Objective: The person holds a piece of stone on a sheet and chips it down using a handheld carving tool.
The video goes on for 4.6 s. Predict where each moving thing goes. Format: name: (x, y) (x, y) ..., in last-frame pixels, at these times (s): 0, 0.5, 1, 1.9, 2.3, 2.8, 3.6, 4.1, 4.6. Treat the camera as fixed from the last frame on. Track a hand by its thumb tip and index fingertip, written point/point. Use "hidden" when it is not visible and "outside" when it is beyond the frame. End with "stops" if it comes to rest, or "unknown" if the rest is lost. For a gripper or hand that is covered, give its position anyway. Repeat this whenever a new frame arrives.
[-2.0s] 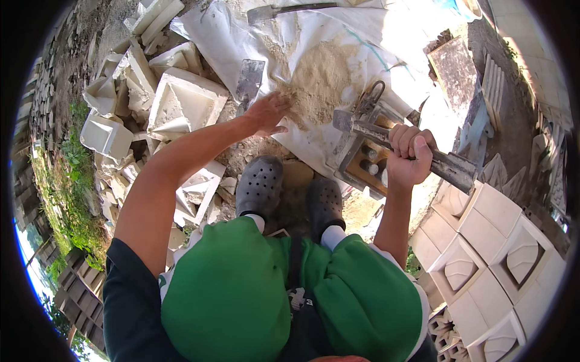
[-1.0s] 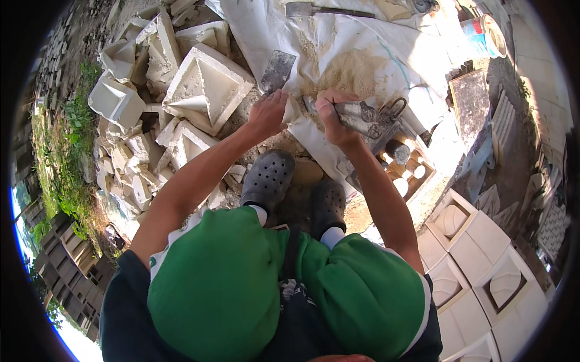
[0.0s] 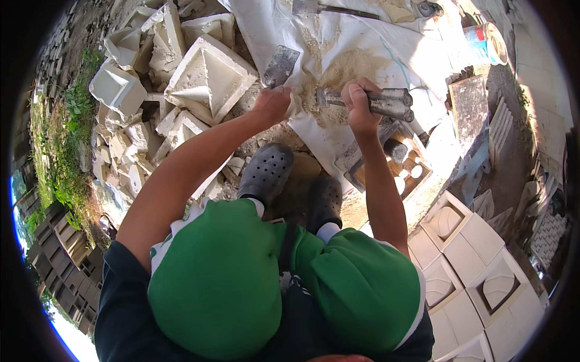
metal carving tool: (362, 100) (354, 96) (358, 94) (360, 93) (363, 92) (363, 102) (385, 91) (370, 88) (369, 100)
right hand: (357, 81)/(364, 97) (341, 89)/(345, 101) (346, 85)/(352, 98) (348, 81)/(357, 94) (360, 79)/(368, 94) (352, 86)/(358, 100) (369, 72)/(380, 92) (344, 71)/(348, 86) (343, 80)/(349, 98)

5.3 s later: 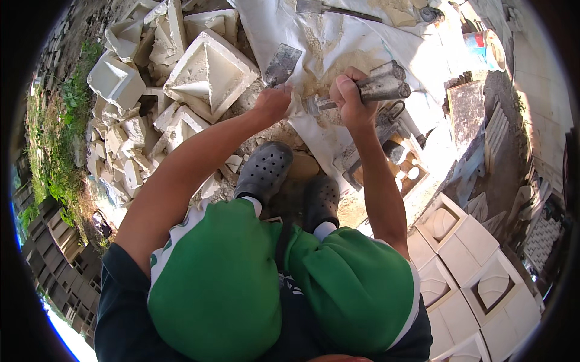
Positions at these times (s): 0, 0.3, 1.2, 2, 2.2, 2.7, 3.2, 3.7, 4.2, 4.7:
metal carving tool: (357, 93) (368, 104) (380, 93) (380, 80) (385, 95) (368, 98) (360, 101) (361, 106) (363, 105) (376, 152)
small beige stone piece: (295, 103) (297, 102) (292, 102) (289, 101) (288, 102) (290, 102) (288, 104) (293, 103) (294, 101) (314, 104)
left hand: (286, 116)/(287, 88) (285, 115)/(287, 87) (282, 115)/(285, 87) (280, 116)/(286, 87) (280, 116)/(286, 85) (281, 119)/(287, 87) (281, 118)/(283, 85) (283, 116)/(283, 88) (284, 117)/(289, 88) (311, 119)/(312, 86)
right hand: (339, 80)/(339, 90) (352, 88)/(350, 100) (352, 77)/(352, 90) (354, 78)/(351, 88) (364, 83)/(358, 93) (351, 91)/(348, 99) (340, 87)/(340, 96) (344, 91)/(346, 104) (349, 90)/(348, 102) (399, 158)/(392, 170)

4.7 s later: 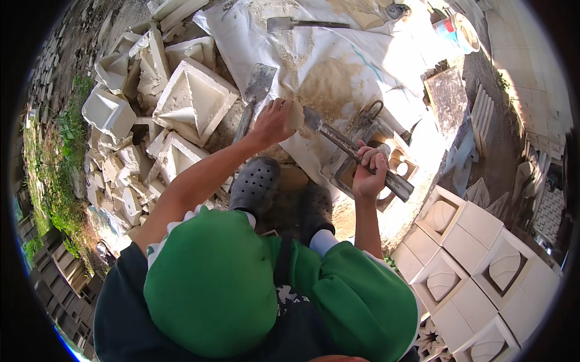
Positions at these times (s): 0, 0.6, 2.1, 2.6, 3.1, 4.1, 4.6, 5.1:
metal carving tool: (357, 152) (466, 126) (374, 83) (342, 104) (414, 90) (337, 96) (336, 109) (399, 101)
left hand: (293, 132)/(291, 100) (292, 128)/(288, 104) (287, 131)/(282, 108) (285, 126)/(282, 106) (280, 123)/(278, 108) (284, 131)/(284, 123) (284, 137)/(285, 127) (282, 136)/(284, 123)

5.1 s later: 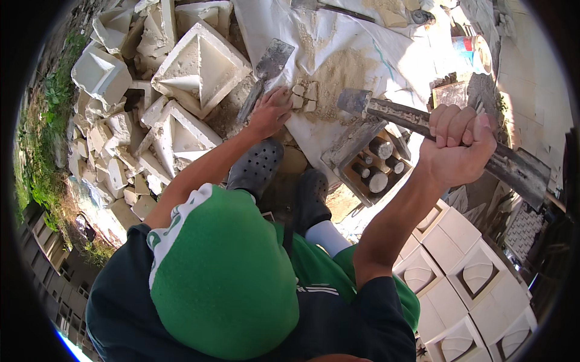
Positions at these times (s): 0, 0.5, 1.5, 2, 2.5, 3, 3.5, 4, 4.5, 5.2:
metal carving tool: (440, 129) (406, 119) (426, 121) (421, 116) (370, 110) (384, 133) (380, 137) (381, 139) stops
wide-bladed metal scraper: (266, 74) (266, 74) (266, 74) (266, 74) (266, 74) (266, 74) (266, 74) (269, 71) (254, 100) (252, 110)
left hand: (288, 117)/(292, 105) (288, 118)/(293, 104) (287, 120)/(294, 105) (287, 106)/(288, 89) (309, 118)/(305, 88) (274, 98)/(267, 98) (282, 93)/(281, 92) (263, 99)/(252, 83) (244, 130)/(231, 113) (278, 53)/(273, 43)
right hand: (477, 113)/(467, 140) (407, 93)/(409, 117) (452, 105)/(445, 128) (434, 98)/(433, 121) (371, 92)/(370, 110) (408, 132)/(403, 143) (403, 137)/(397, 148) stops

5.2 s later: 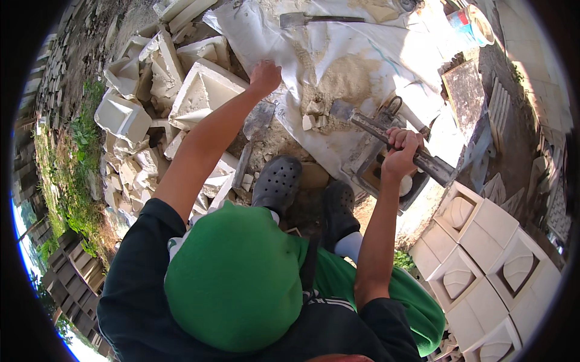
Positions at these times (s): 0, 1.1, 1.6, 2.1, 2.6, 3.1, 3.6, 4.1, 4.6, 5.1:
metal carving tool: (391, 139) (392, 135) (371, 129) (380, 145) (397, 138) (416, 108) (414, 127) (405, 143) (399, 155) (401, 161)
small beige stone piece: (314, 116) (320, 111) (316, 109) (319, 120) (319, 120) (320, 119) (321, 118) (309, 104) (311, 104) (316, 99)
left hand: (279, 73)/(273, 65) (315, 115)/(316, 96) (310, 126)/(311, 106) (304, 125)/(300, 106) (313, 124)/(320, 111) (311, 123)/(318, 120) (320, 108)/(317, 105) (325, 122)/(326, 117) (327, 127)/(329, 119) (323, 115)/(324, 102)
right hand: (411, 132)/(407, 145) (412, 126)/(410, 143) (381, 109)/(382, 128) (380, 125)/(380, 147) (395, 117)/(398, 140) (414, 95)/(424, 112) (422, 112)/(423, 128) (411, 127)/(414, 143) (403, 144)/(405, 159) (400, 147)/(402, 160)

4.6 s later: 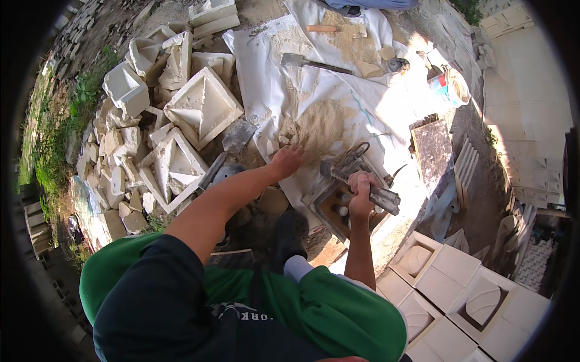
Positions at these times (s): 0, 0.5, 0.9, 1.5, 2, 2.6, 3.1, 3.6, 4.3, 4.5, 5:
metal carving tool: (357, 185) (358, 190) (397, 177) (371, 162) (365, 162) (366, 174) (344, 163) (336, 159) (357, 165) (336, 161) (347, 171)
left hand: (297, 161)/(301, 155) (296, 149)/(300, 138) (232, 114)/(239, 108) (260, 142)/(262, 136) (274, 151)/(274, 143) (271, 155)/(274, 145) (270, 154)/(276, 141) (272, 156)/(278, 144) stops
right hand: (362, 175)/(362, 189) (359, 177)/(359, 190) (406, 166)/(401, 186) (367, 141)/(372, 164) (362, 144)/(364, 163) (364, 156)/(365, 176) (341, 145)/(342, 162) (335, 144)/(335, 158) (353, 145)/(353, 165) (334, 148)/(334, 162) (341, 153)/(343, 170)

